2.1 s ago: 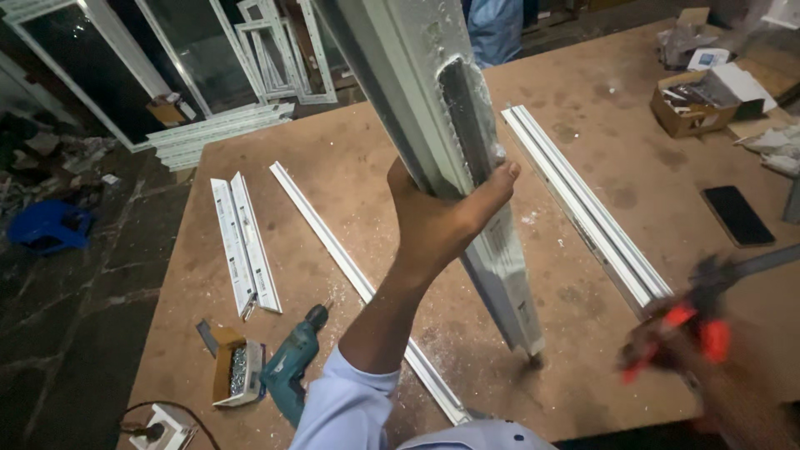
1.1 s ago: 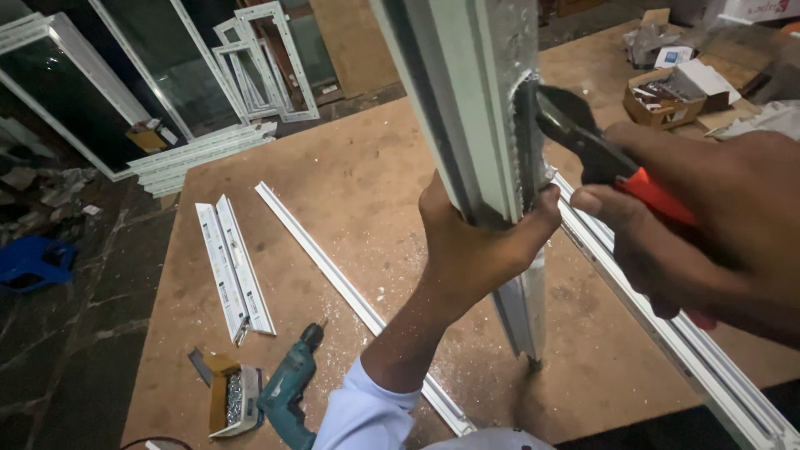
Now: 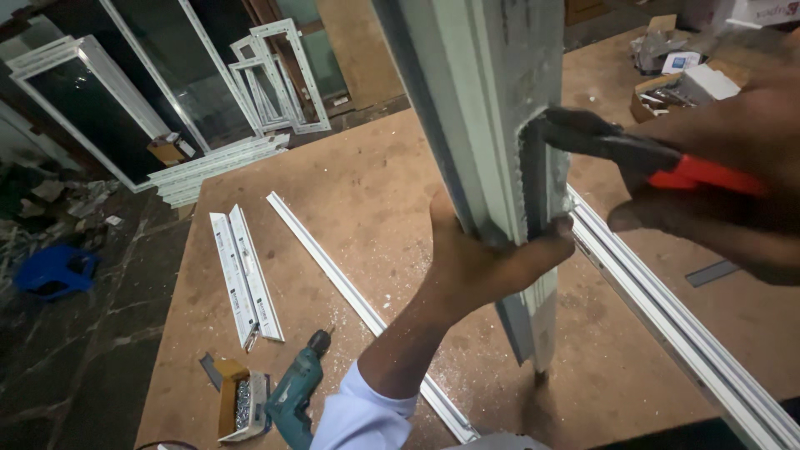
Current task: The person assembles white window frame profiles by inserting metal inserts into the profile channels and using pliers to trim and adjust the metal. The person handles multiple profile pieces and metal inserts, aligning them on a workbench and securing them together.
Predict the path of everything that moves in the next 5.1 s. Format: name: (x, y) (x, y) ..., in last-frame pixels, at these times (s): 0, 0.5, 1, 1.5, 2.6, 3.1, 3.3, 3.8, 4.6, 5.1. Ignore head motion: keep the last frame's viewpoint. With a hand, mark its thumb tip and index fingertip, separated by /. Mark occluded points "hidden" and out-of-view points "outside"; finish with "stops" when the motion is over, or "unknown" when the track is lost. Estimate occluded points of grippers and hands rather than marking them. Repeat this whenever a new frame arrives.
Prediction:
white window profile with cut slot: (506, 194) (520, 176) (519, 173) (518, 176) (550, 136) (543, 132) (524, 135) (492, 159) (542, 167) (591, 173)
red-handled pliers: (675, 169) (704, 112) (671, 140) (662, 149) (705, 126) (695, 111) (665, 111) (738, 171) (661, 164) (754, 149)
left hand: (569, 231)/(557, 215) (580, 213)/(568, 189) (566, 204)/(556, 187) (569, 214)/(562, 193) (592, 169)/(585, 147) (582, 165)/(573, 143) (568, 164)/(559, 141) (535, 205)/(533, 139) (591, 210)/(594, 178) (639, 229)/(634, 200)
right hand: (627, 225)/(644, 201) (639, 171)/(645, 145) (680, 197)/(670, 176) (657, 188)/(642, 167) (663, 157)/(644, 107) (645, 145)/(641, 105) (626, 148)/(627, 112) (629, 207)/(645, 184) (627, 188)/(637, 182) (688, 186)/(711, 167)

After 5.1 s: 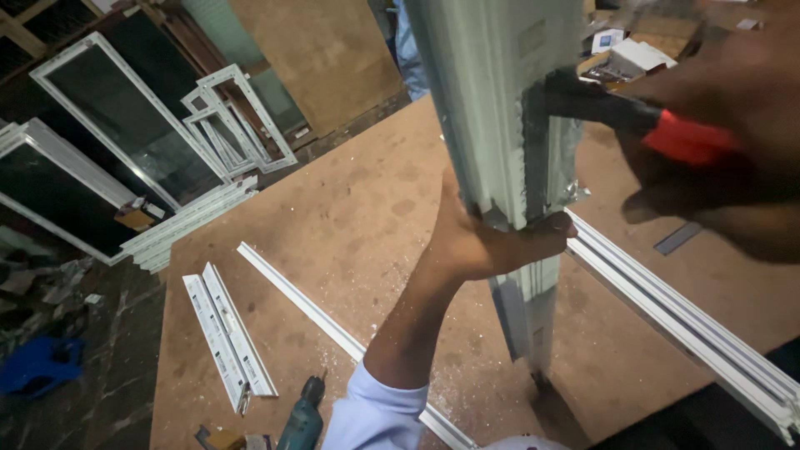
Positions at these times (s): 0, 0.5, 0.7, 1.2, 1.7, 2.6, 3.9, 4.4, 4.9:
white window profile with cut slot: (510, 181) (531, 162) (524, 156) (549, 148) (551, 152) (536, 157) (535, 156) (507, 147) (471, 151)
red-handled pliers: (659, 129) (698, 66) (659, 99) (636, 115) (720, 129) (676, 144) (682, 114) (599, 125) (533, 137)
left hand: (570, 230)/(559, 202) (564, 225)/(581, 183) (572, 207)/(573, 171) (609, 181)/(601, 149) (607, 201)/(604, 167) (592, 194)/(590, 175) (589, 194)/(582, 176) (569, 175)/(576, 140) (533, 170)/(518, 152)
right hand: (606, 179)/(623, 154) (658, 165)/(669, 126) (663, 173)/(677, 128) (642, 175)/(653, 104) (695, 196)/(681, 160) (659, 209)/(654, 191) (687, 191)/(672, 166) (581, 202)/(586, 187) (501, 197)/(510, 182)

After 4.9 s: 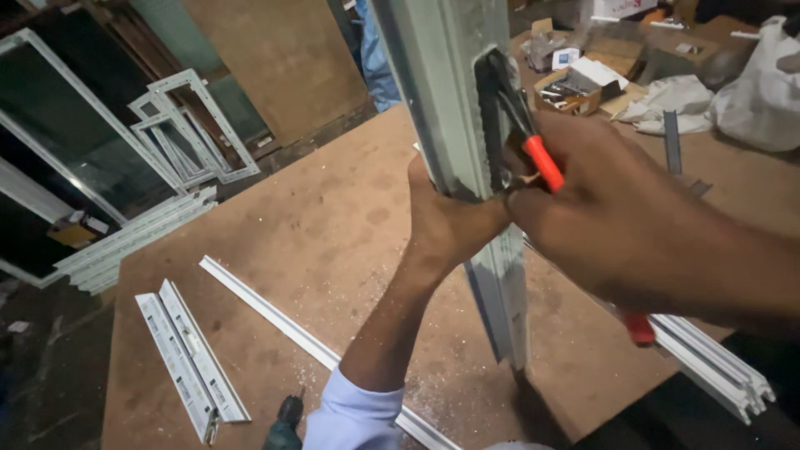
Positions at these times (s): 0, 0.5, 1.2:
white window profile with cut slot: (468, 160) (486, 173) (457, 159)
red-handled pliers: (534, 146) (589, 132) (508, 127)
left hand: (527, 178)/(513, 160) (535, 207)/(544, 166) (516, 176)/(497, 147)
right hand: (505, 204)/(511, 189) (570, 202)/(568, 180) (497, 189)/(481, 188)

